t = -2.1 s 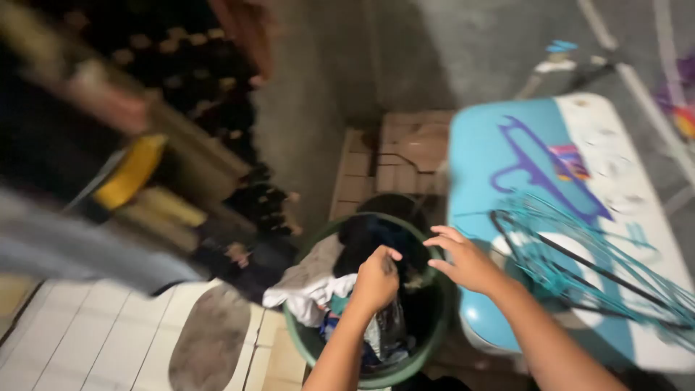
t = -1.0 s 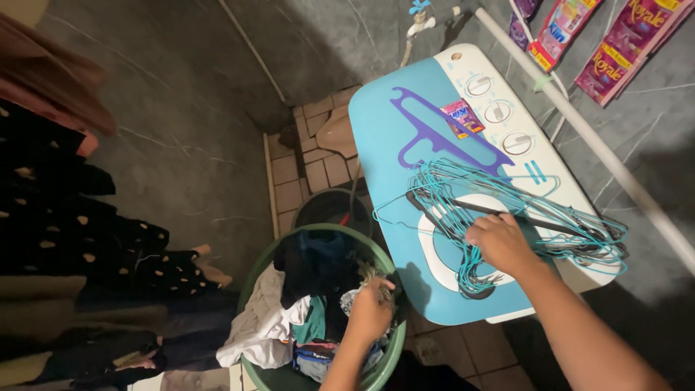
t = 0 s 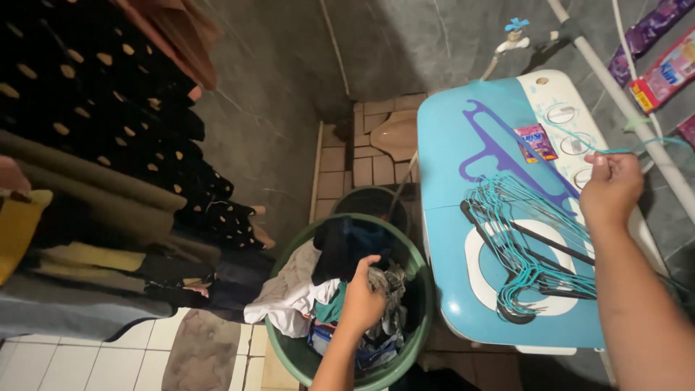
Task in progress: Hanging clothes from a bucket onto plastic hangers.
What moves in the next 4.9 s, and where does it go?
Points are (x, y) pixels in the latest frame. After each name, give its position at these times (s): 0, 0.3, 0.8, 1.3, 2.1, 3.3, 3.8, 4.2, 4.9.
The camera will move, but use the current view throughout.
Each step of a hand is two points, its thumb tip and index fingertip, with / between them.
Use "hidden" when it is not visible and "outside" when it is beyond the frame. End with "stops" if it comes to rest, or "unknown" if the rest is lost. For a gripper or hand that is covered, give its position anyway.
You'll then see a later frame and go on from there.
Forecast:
gray patterned shorts: (389, 291) (382, 288) (333, 283) (321, 296) (334, 299) (342, 272) (342, 243) (348, 262) (323, 271)
teal hanger: (584, 152) (518, 141) (401, 176) (319, 236) (329, 219) (300, 240) (332, 208) (331, 204) (278, 257)
left hand: (377, 288)/(376, 255) (372, 281)/(363, 243) (311, 268)/(305, 220) (218, 291)/(213, 284) (304, 251)/(281, 201) (278, 217)/(284, 194) (281, 198)/(304, 160) (275, 227)/(296, 151) (238, 244)/(237, 211)
right hand: (598, 160)/(598, 160) (521, 155)/(526, 142) (452, 180)/(440, 194) (362, 210)/(369, 221) (322, 257)/(313, 251) (361, 226)/(353, 209) (380, 230)/(378, 201) (396, 204)/(395, 186) (355, 241)/(348, 216)

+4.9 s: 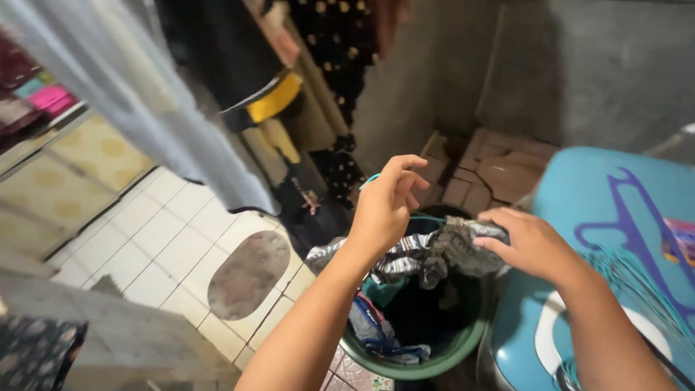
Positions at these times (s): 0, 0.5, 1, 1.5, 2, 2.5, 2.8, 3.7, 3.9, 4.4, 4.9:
gray patterned shorts: (434, 252) (352, 315) (216, 268) outside outside outside outside hidden hidden hidden hidden
teal hanger: (415, 218) (270, 258) (88, 187) outside hidden hidden hidden hidden hidden hidden hidden
left hand: (403, 189)/(422, 163) (215, 217)/(200, 198) outside unknown
right hand: (479, 242)/(480, 218) (365, 265)/(366, 268) (217, 206)/(223, 200) outside outside outside outside (399, 270)/(402, 244) (445, 273)/(446, 252) (426, 282)/(429, 272) (415, 320)/(433, 298)

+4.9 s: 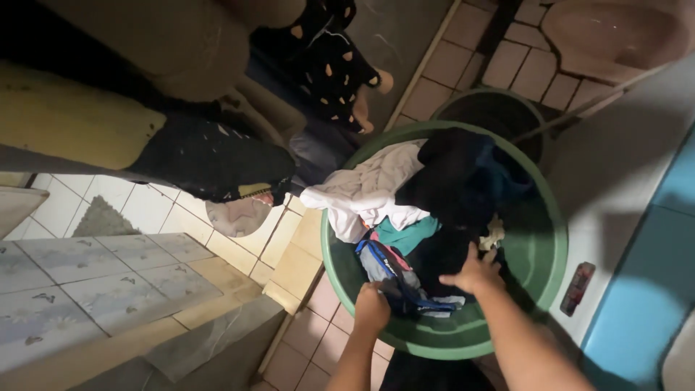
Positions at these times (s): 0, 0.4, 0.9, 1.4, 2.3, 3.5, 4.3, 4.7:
gray underwear with blue waistband: (386, 277) (381, 272) (387, 267) (354, 256) (468, 254) (476, 244) (382, 280) (382, 280)
pink and gray garment: (393, 256) (393, 256) (393, 256) (393, 256) (393, 256) (350, 242) (422, 232) (422, 232)
left hand: (377, 293)/(383, 282) (403, 284)/(366, 276) (363, 273)/(366, 271) (343, 251)/(342, 246) (438, 269)/(435, 258) (345, 245)/(341, 245) (469, 241)/(463, 228) (625, 314)/(622, 298)
right hand: (447, 278)/(471, 245) (477, 265)/(483, 257) (466, 258)/(472, 254) (533, 223)/(518, 214) (490, 266)/(492, 236) (489, 260)/(508, 237) (521, 297)/(526, 271) outside

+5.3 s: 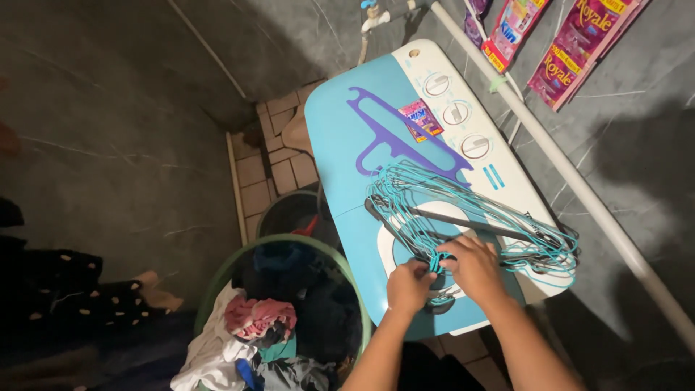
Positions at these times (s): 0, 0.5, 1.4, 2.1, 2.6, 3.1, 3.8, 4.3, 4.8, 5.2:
teal hanger: hidden hidden hidden hidden (470, 205) (473, 202) (472, 205) (456, 215) (369, 240) (303, 260)
bunch of teal and black hangers: (462, 226) (462, 227) (464, 228) (460, 228) (465, 230) (467, 226) (466, 221) (460, 210) stops
left hand: (434, 277)/(426, 268) (432, 281)/(424, 273) (420, 273)/(419, 268) (426, 263)/(424, 265) (419, 280)/(433, 252) (414, 271)/(411, 250) (457, 287)/(447, 267) (407, 244)/(375, 213) (353, 275)/(347, 269) (325, 304)/(325, 287)
right hand: (442, 263)/(439, 250) (444, 271)/(444, 260) (456, 250)/(449, 241) (454, 234)/(456, 230) (444, 234)/(444, 228) (450, 233)/(448, 224) (445, 229)/(444, 222) (439, 218)/(442, 217) (363, 244)/(369, 205) (309, 275)/(307, 265)

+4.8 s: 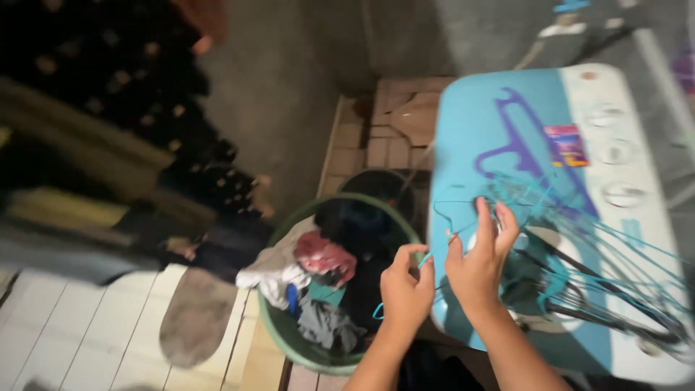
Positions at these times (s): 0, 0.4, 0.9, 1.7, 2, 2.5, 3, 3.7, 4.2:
teal hanger: (462, 234) (375, 231) (406, 221) (435, 204) (406, 197) (324, 193) (287, 267) (325, 249) (337, 253)
blue bra: (349, 225) (349, 225) (349, 225) (346, 222) (320, 231) (272, 231) (311, 174) (351, 296) (342, 272)
left hand: (430, 259)/(425, 252) (384, 277)/(389, 262) (370, 266)/(366, 258) (327, 228)/(334, 224) (294, 227)/(311, 216) (298, 245)/(279, 219) (336, 213)/(331, 165) (348, 291)/(324, 279) (329, 279)/(313, 262)
right hand: (455, 235)/(481, 199) (376, 246)/(375, 237) (416, 237)/(418, 225) (444, 223)/(441, 217) (427, 191)/(424, 195) (353, 178)/(346, 172) (303, 264)/(303, 257) (355, 231)/(355, 234) (368, 242)/(368, 242)

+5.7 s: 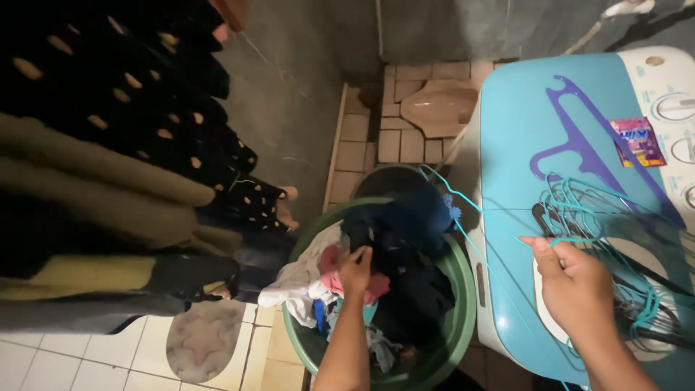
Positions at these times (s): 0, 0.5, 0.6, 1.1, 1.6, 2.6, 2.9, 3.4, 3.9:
teal hanger: (505, 255) (470, 238) (464, 236) (387, 261) (392, 279) (376, 291) (373, 281) (388, 270) (411, 268)
blue bra: (424, 215) (400, 215) (395, 219) (303, 282) (316, 316) (299, 316) (311, 305) (341, 293) (310, 263)
black bra: (371, 237) (367, 298) (360, 310) (425, 288) (403, 303) (373, 321) (398, 306) outside (523, 376)
left hand: (370, 250)/(363, 244) (341, 285)/(359, 277) (334, 297)/(352, 288) (365, 243)/(418, 234) (446, 356)/(455, 325) (365, 321)/(345, 311) (395, 298)/(379, 286) (360, 296)/(305, 288) (297, 270)/(264, 258)
right hand: (537, 242)/(529, 256) (488, 214)/(493, 239) (478, 209)/(484, 232) (418, 247)/(411, 244) (413, 265)/(411, 259) (400, 273)/(404, 288) (383, 255)/(381, 258) (395, 239)/(392, 239) (418, 245)/(420, 247)

